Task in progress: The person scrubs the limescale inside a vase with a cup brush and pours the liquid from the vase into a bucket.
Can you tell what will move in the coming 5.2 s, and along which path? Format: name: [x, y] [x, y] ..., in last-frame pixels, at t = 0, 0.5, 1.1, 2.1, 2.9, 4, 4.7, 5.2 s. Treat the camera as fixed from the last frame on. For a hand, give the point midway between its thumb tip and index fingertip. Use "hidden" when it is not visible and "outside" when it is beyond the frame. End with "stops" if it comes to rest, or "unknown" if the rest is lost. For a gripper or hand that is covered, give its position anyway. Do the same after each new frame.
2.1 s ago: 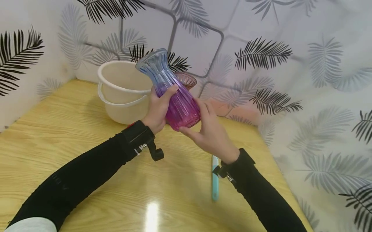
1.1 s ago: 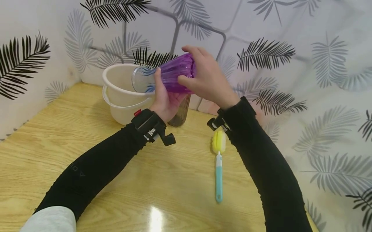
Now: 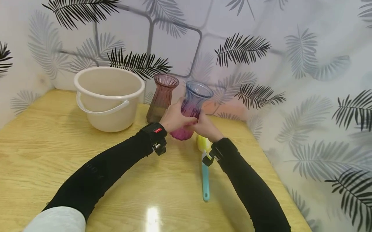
reddish-brown glass vase: [161, 99] [161, 99] [161, 99] [164, 101] [178, 113] [234, 137] [225, 137] [220, 139]
cup brush with teal handle and yellow sponge: [205, 165] [205, 165] [205, 165] [205, 165] [205, 165] [205, 165] [199, 161] [195, 165]
left hand: [192, 109] [191, 106] [181, 106] [165, 104] [178, 117] [229, 136] [198, 161] [196, 167]
right hand: [186, 119] [187, 116] [189, 115] [166, 100] [176, 109] [230, 129] [222, 130] [217, 133]

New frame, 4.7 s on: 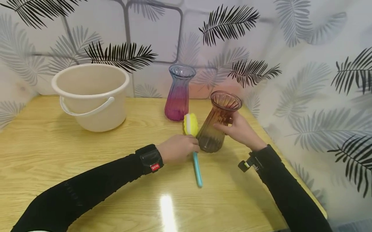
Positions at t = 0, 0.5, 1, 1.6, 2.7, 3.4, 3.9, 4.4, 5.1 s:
reddish-brown glass vase: [217, 122] [211, 125] [201, 126] [192, 123] [184, 122] stops
cup brush with teal handle and yellow sponge: [194, 150] [190, 154] [180, 154] [171, 129] [183, 58] [193, 102] [188, 108] [191, 108] [184, 108]
left hand: [194, 150] [192, 156] [185, 156] [171, 129] [188, 62] [194, 96] [195, 83] [197, 85] [194, 85]
right hand: [215, 116] [210, 119] [200, 120] [191, 119] [182, 117] stops

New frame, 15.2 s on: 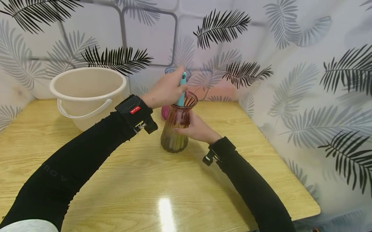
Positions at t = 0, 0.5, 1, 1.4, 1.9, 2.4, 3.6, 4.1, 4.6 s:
left hand: [188, 86] [193, 88] [191, 85] [196, 91] [189, 85] [192, 89] [197, 88] [194, 86] [194, 89]

